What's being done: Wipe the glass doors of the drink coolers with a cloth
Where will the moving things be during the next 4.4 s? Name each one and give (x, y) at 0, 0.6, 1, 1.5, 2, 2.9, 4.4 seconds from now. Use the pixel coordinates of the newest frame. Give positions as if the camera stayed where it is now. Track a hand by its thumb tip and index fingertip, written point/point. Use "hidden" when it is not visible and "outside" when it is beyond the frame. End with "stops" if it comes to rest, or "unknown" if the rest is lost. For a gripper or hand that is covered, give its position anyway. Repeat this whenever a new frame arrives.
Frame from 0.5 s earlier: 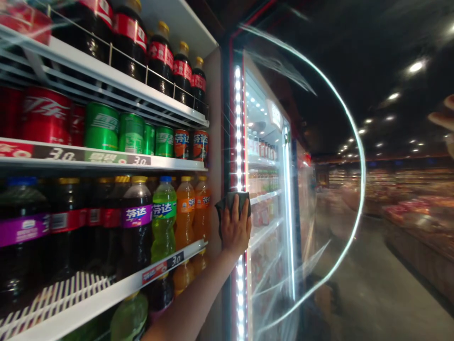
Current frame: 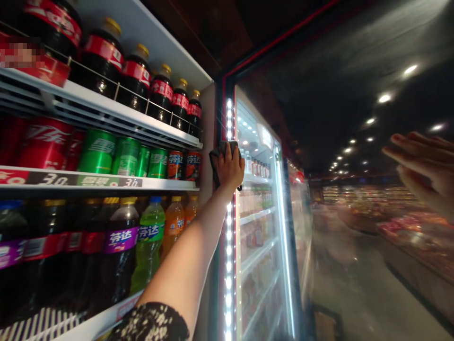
dark grey cleaning cloth: (226, 161) (247, 161) (252, 160) (251, 163) (257, 166) (334, 171) (437, 190)
left hand: (244, 162)/(240, 149) (262, 163)/(256, 149) (269, 159)/(262, 145) (269, 164)/(262, 149) (278, 167)/(273, 150) (349, 179)/(342, 152) outside
right hand: (397, 172)/(386, 144) (399, 169)/(387, 142) (399, 167)/(381, 146) (399, 166)/(380, 147) (400, 164)/(379, 144) (438, 157)/(397, 134) outside

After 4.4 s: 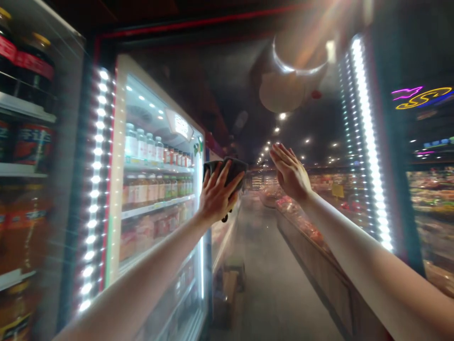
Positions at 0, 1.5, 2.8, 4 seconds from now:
dark grey cleaning cloth: (224, 181) (290, 150) (311, 164) (339, 135)
left hand: (237, 186)/(243, 167) (305, 164)/(316, 142) (319, 174)/(335, 154) (343, 145)/(359, 118)
right hand: (279, 167)/(266, 148) (340, 175)/(323, 164) (367, 185)/(349, 179) (407, 190)/(386, 189)

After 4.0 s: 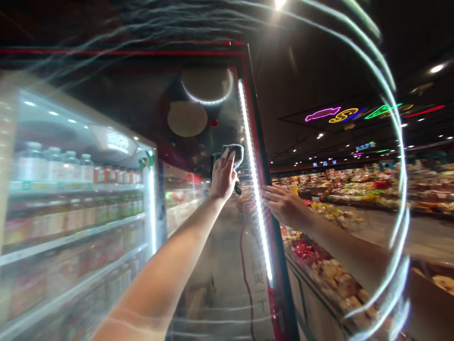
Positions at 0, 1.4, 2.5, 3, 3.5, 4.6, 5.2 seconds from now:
dark grey cleaning cloth: (227, 164) (261, 199) (233, 195) (222, 201) (213, 207) (188, 214) (147, 206)
left hand: (233, 171)/(238, 151) (274, 207)/(280, 192) (246, 207)/(253, 187) (235, 212)/(239, 192) (227, 214)/(230, 195) (198, 223)/(206, 205) (160, 215)/(164, 195)
right hand: (269, 206)/(258, 206) (281, 222)/(277, 213) (276, 210)/(266, 198) (272, 221)/(260, 209) (259, 219)/(245, 206) (213, 219)/(204, 200) (193, 219)/(190, 201)

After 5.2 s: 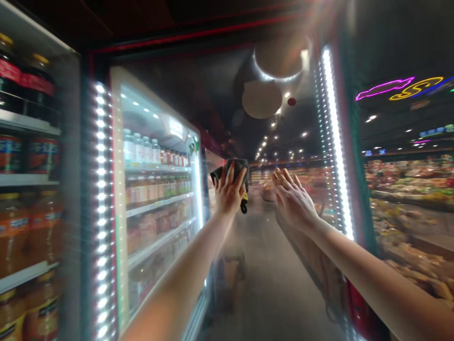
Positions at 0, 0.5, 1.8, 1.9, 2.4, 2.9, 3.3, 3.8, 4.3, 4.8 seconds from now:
dark grey cleaning cloth: (231, 178) (214, 184) (201, 198) (186, 185) (169, 187) (165, 187) (162, 217) (127, 204) (133, 195) (134, 209)
left hand: (241, 187)/(245, 169) (224, 193)/(227, 175) (209, 208)/(217, 193) (196, 191)/(200, 175) (180, 191)/(181, 176) (176, 192)/(177, 178) (171, 223)/(177, 208) (140, 207)/(141, 193) (144, 198)/(145, 184) (147, 214)/(149, 200)
right hand: (277, 193)/(271, 175) (262, 198)/(256, 181) (222, 206)/(209, 186) (219, 204)/(207, 185) (210, 207)/(200, 192) (210, 207)/(201, 193) (209, 209)/(199, 194) (210, 210)/(200, 195) (168, 222)/(150, 209) (165, 235)/(141, 227)

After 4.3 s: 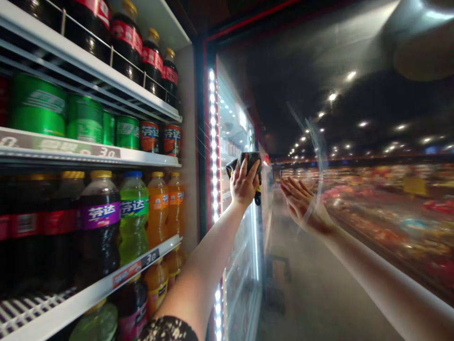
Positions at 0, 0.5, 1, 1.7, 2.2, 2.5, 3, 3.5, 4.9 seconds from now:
dark grey cleaning cloth: (245, 171) (246, 186) (231, 203) (214, 219) (214, 196) (216, 243) (217, 263) (234, 202) (252, 215)
left hand: (254, 176)/(258, 161) (258, 193)/(262, 178) (234, 207)/(244, 196) (224, 224)/(229, 207) (224, 203)/(228, 186) (227, 250)/(230, 232) (226, 270)/(231, 252) (241, 208)/(240, 191) (263, 221)/(260, 203)
right hand: (289, 202)/(277, 185) (283, 215)/(270, 204) (284, 217)/(271, 205) (284, 219)/(271, 205) (285, 219)/(271, 204) (284, 219)/(273, 205) (285, 219)/(272, 204) (284, 218)/(271, 204) (333, 240)/(317, 230)

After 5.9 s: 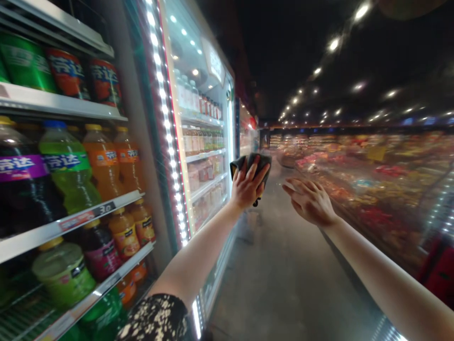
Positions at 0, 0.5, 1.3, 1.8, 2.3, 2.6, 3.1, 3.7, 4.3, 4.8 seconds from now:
dark grey cleaning cloth: (250, 172) (253, 158) (269, 190) (285, 171) (280, 168) (294, 207) (309, 187) (331, 169) (343, 155) (339, 168)
left hand: (260, 184)/(267, 168) (267, 167)/(270, 147) (275, 202)/(287, 188) (297, 181)/(305, 162) (292, 173)/(292, 153) (296, 219)/(314, 210) (316, 202)/(336, 189) (342, 184)/(363, 165) (358, 165)/(375, 141) (349, 180)/(365, 159)
right hand: (292, 195)/(283, 189) (301, 199)/(289, 191) (318, 202)/(304, 194) (334, 204)/(320, 194) (347, 208)/(332, 197) (347, 211)/(331, 199) (350, 213)/(334, 202) (389, 213)/(366, 202) (411, 215)/(389, 198) (424, 221)/(399, 206)

